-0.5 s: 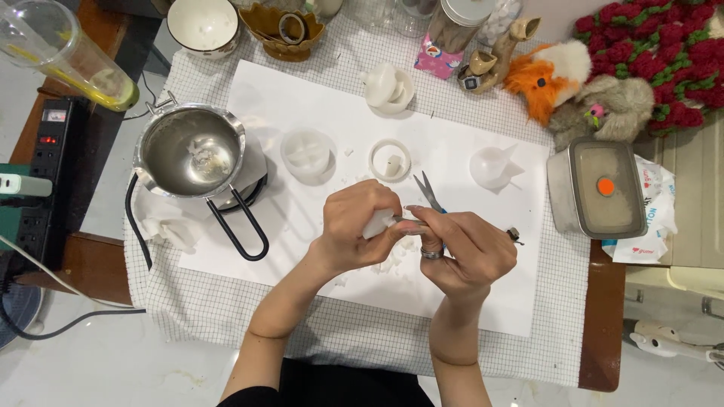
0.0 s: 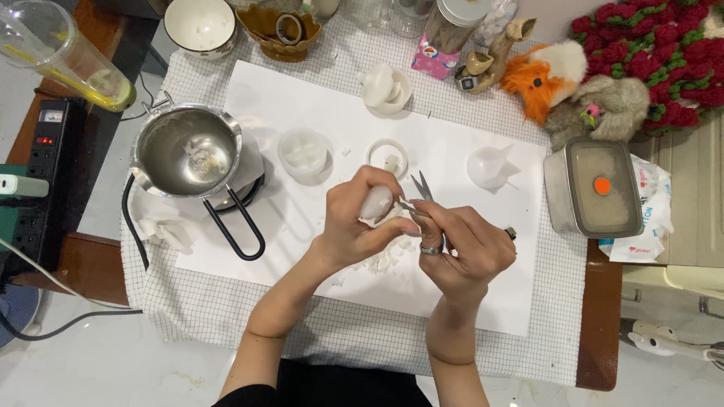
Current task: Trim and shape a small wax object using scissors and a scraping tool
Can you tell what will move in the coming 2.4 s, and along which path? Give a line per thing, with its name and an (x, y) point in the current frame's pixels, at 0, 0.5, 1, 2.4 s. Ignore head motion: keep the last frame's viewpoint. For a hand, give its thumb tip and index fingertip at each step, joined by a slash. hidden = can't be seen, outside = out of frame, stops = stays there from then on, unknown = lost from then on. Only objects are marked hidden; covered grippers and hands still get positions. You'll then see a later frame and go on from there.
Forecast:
small white wax piece: (377, 206) (384, 217) (377, 224) (389, 172)
thin metal scraping tool: (434, 218) (440, 231) (434, 228) (465, 220)
left hand: (419, 223)/(396, 195) (416, 230)/(405, 207) (413, 227)/(397, 221) (410, 207)/(401, 149)
right hand: (416, 209)/(416, 205) (420, 225)/(422, 221) (416, 224)/(413, 217) (429, 205)/(451, 222)

